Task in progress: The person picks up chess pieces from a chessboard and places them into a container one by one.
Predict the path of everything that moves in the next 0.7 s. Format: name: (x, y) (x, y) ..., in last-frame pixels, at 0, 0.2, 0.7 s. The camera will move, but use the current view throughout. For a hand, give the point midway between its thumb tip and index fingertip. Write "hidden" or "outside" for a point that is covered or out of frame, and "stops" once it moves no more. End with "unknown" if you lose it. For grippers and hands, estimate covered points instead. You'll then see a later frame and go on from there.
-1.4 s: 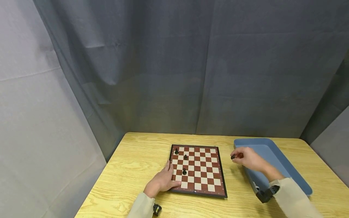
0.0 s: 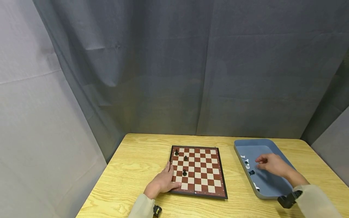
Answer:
right hand: (258, 163) (254, 162) (231, 162)

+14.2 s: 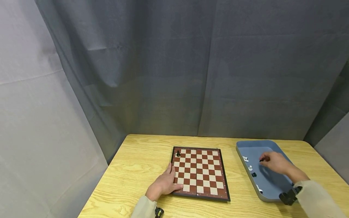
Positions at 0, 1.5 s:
short black chess piece: (262, 160) (277, 174)
right hand: (263, 160) (220, 153)

